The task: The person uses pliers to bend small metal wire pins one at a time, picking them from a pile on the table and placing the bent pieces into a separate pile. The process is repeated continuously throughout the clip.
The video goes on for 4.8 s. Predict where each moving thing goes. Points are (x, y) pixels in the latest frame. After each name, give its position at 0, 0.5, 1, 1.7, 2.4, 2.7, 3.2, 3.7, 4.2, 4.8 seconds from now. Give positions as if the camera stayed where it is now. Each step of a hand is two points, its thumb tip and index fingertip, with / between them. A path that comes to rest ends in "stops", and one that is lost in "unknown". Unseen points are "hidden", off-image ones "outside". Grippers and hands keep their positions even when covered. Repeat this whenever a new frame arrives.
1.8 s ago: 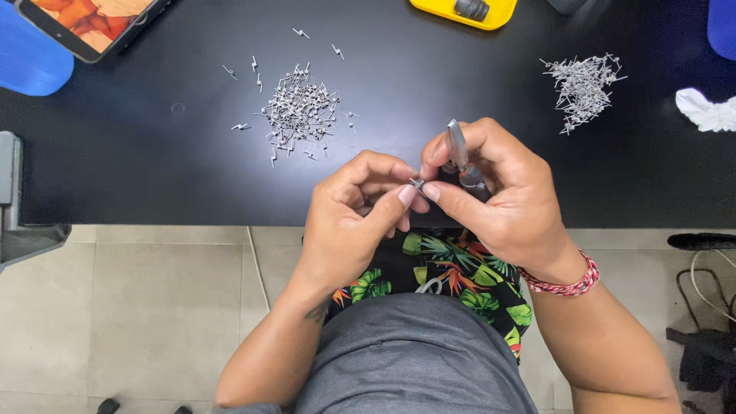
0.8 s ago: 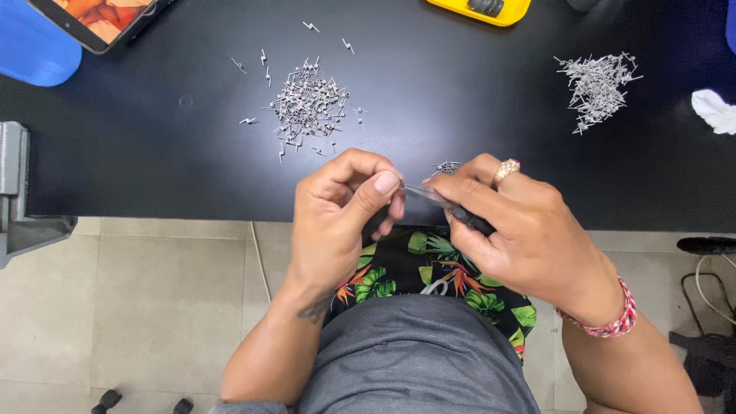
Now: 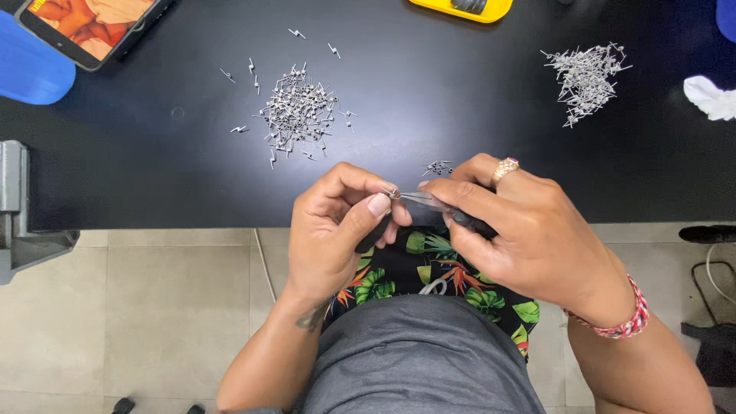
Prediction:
black-handled pliers: (450, 212) (449, 214) (479, 221) (482, 169) (499, 187) (476, 208) (470, 208) (471, 210) (467, 216) (463, 222)
black-handled winding tool with brass collar: (374, 230) (363, 215) (334, 240) (360, 185) (409, 219) (389, 231) (397, 210) (386, 218) (383, 217) (385, 242)
small metal wire pin: (394, 194) (399, 202) (375, 238) hidden hidden hidden hidden hidden hidden hidden
small metal wire pin: hidden hidden hidden hidden (442, 203) (414, 188) (419, 185) (421, 183) (418, 197) (408, 207)
left hand: (385, 199)/(385, 198) (391, 207)/(391, 200) (372, 234)/(369, 231) (371, 187)/(374, 167) (432, 208)/(433, 202) (403, 194)/(408, 190) (418, 207)/(428, 183) (410, 197)/(411, 188) (416, 208)/(408, 201) (397, 217)/(399, 210)
right hand: (461, 210)/(423, 193) (454, 209)/(430, 185) (478, 217)/(463, 200) (485, 175)/(476, 159) (459, 206)/(474, 193) (475, 214)/(451, 187) (469, 214)/(447, 197) (475, 219)/(451, 192) (473, 218)/(446, 204) (472, 217)/(447, 201)

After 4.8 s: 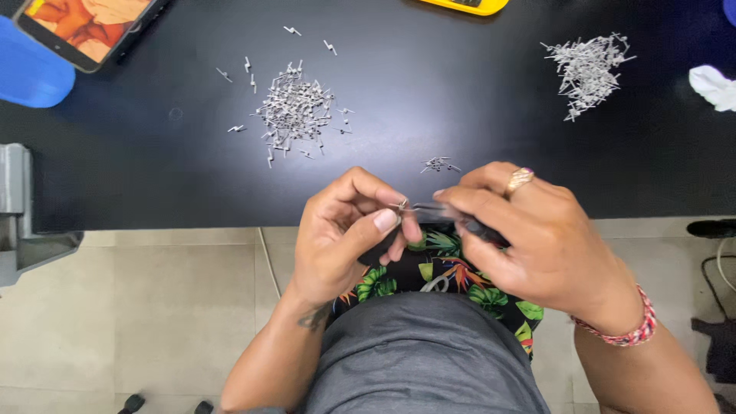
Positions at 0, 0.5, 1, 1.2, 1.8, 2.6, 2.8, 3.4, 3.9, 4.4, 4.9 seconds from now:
black-handled pliers: (460, 220) (470, 174) (497, 177) (499, 205) (505, 179) (475, 203) (474, 209) (471, 220) (484, 214) (471, 233) (491, 240)
black-handled winding tool with brass collar: (381, 241) (268, 182) (415, 221) (421, 221) (420, 219) (402, 227) (385, 210) (394, 235) (387, 227) (374, 229) (336, 257)
small metal wire pin: hidden hidden (465, 178) (468, 192) (460, 197) (425, 183) (424, 184) (417, 200) (412, 197) (420, 222) (377, 262)
left hand: (392, 215)/(395, 208) (285, 163)/(242, 94) (445, 209)/(453, 201) (456, 205)/(462, 197) (452, 204)/(455, 193) (414, 191)/(418, 186) (414, 181)/(415, 190) (414, 217)/(400, 214) (409, 204)/(403, 168) (412, 225)/(415, 221) (381, 263)/(373, 248)
right hand: (469, 215)/(443, 199) (472, 178)/(466, 168) (483, 175)/(485, 170) (472, 190)/(483, 190) (466, 197)/(483, 182) (478, 207)/(460, 185) (477, 215)/(456, 191) (476, 221)/(448, 206) (486, 214)/(462, 191) (471, 226)/(451, 210) (486, 230)/(475, 217)

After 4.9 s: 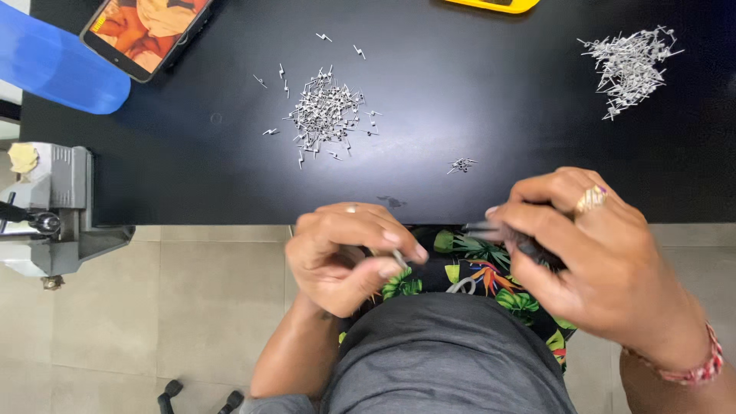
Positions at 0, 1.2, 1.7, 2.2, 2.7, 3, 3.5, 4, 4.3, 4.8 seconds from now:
black-handled pliers: (517, 239) (547, 148) (532, 196) (526, 216) (505, 216) (501, 219) (503, 208) (499, 214) stops
black-handled winding tool with brass collar: (359, 252) (426, 211) (440, 219) (419, 224) (418, 230) (421, 233) (417, 233) (421, 235) (421, 234) (407, 205)
small metal wire pin: hidden hidden (485, 209) (445, 178) (444, 187) (448, 194) (442, 191) (450, 195) (449, 196) (441, 179)
left hand: (403, 259)/(395, 244) (455, 206)/(464, 189) (481, 215)/(475, 215) (432, 192)/(440, 185) (435, 193)/(443, 190) (437, 196)/(442, 197) (433, 195)/(438, 194) (437, 200)/(445, 197) (439, 199)/(446, 198) (433, 194)/(427, 161)
right hand: (512, 229)/(500, 216) (530, 150)/(529, 142) (492, 206)/(507, 198) (508, 227)/(499, 205) (491, 223)/(466, 202) (485, 227)/(457, 211) (500, 206)/(485, 190) (500, 213)/(479, 199) (500, 215)/(477, 200) (493, 222)/(480, 200)

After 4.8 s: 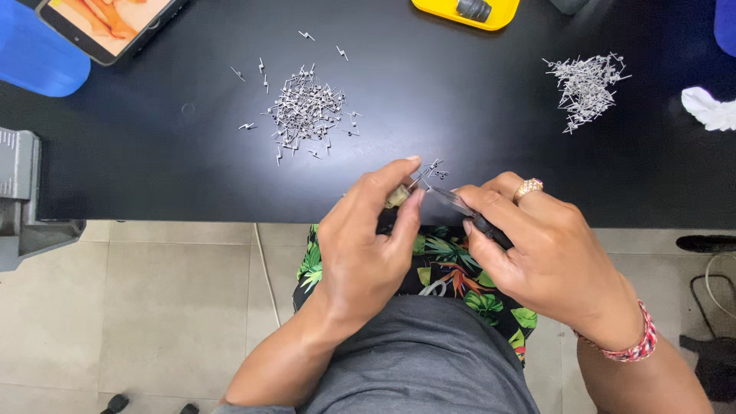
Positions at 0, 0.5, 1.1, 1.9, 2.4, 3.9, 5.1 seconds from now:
black-handled pliers: (474, 215) (482, 216) (478, 219) (483, 233) (480, 230) (484, 237) (482, 229)
black-handled winding tool with brass collar: (392, 204) (399, 206) (393, 202) (391, 222) (391, 233) (398, 238) (399, 231)
small metal wire pin: (424, 181) (429, 185) (427, 180) (429, 209) (430, 208) (438, 221) (431, 213)
left hand: (416, 194)/(413, 162) (415, 197)/(418, 179) (414, 190)/(407, 170) (419, 223)/(428, 211) (420, 220)/(428, 207) (430, 237)/(430, 230) (426, 228)/(426, 219)
right hand: (471, 223)/(459, 202) (477, 225)/(464, 202) (475, 227)/(463, 208) (468, 235)/(455, 226) (471, 238)/(457, 218) (473, 239)/(454, 231) (482, 232)/(461, 210)

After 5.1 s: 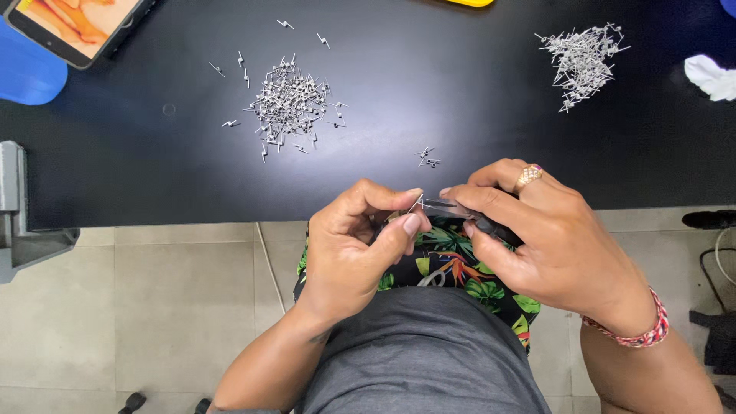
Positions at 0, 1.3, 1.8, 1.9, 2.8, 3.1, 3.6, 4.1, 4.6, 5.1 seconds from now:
black-handled pliers: (473, 216) (472, 231) (479, 218) (478, 219) (502, 167) (446, 181) (472, 157) (508, 162) (490, 167) (512, 147)
black-handled winding tool with brass collar: (386, 222) (392, 259) (386, 239) (385, 243) (259, 163) (251, 160) (373, 195) (410, 205) (410, 206) (392, 197)
small metal wire pin: hidden hidden hidden hidden hidden hidden (446, 153) (455, 186) (446, 187) (434, 179)
left hand: (414, 218)/(414, 208) (410, 229)/(395, 228) (399, 205)/(402, 196) (400, 212)/(398, 180) (288, 129)/(287, 128) (267, 117)/(260, 122) (399, 187)/(404, 169) (440, 197)/(442, 188) (434, 197)/(432, 180) (421, 188)/(429, 176)
right hand: (474, 219)/(451, 197) (466, 230)/(444, 216) (485, 222)/(453, 197) (481, 223)/(452, 198) (497, 175)/(493, 162) (451, 174)/(431, 177) (462, 162)/(455, 154) (461, 179)/(483, 165) (452, 186)/(463, 168) (490, 166)/(483, 137)

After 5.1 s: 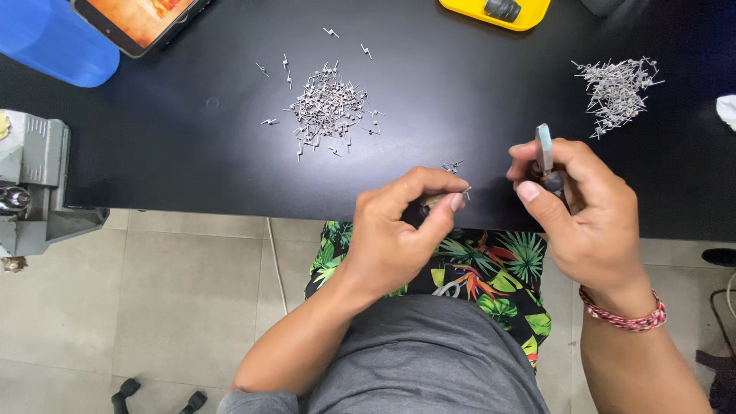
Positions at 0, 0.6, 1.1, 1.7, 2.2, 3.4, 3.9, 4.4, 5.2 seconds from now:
black-handled pliers: (546, 168) (566, 164) (524, 206) (504, 208) (498, 213) (506, 227) (519, 223) (501, 240) (499, 224)
black-handled winding tool with brass collar: (424, 206) (428, 199) (420, 212) (431, 221) (414, 202) (432, 236) (424, 233) (410, 224) (422, 240)
small metal wire pin: (467, 192) (472, 184) (445, 174) (457, 186) (448, 185) (456, 203) (454, 202) (452, 219) (447, 205)
left hand: (453, 200)/(463, 189) (456, 193)/(466, 181) (433, 181)/(437, 177) (446, 195)/(453, 187) (442, 196)/(442, 176) (447, 207)/(449, 205) (449, 210)/(448, 185) (444, 221)/(446, 219) (435, 206)/(443, 206)
right hand: (522, 184)/(518, 155) (542, 172)/(539, 144) (517, 205)/(503, 171) (508, 209)/(490, 177) (499, 215)/(483, 184) (506, 231)/(483, 201) (519, 224)/(500, 195) (508, 240)/(483, 211) (499, 222)/(479, 197)

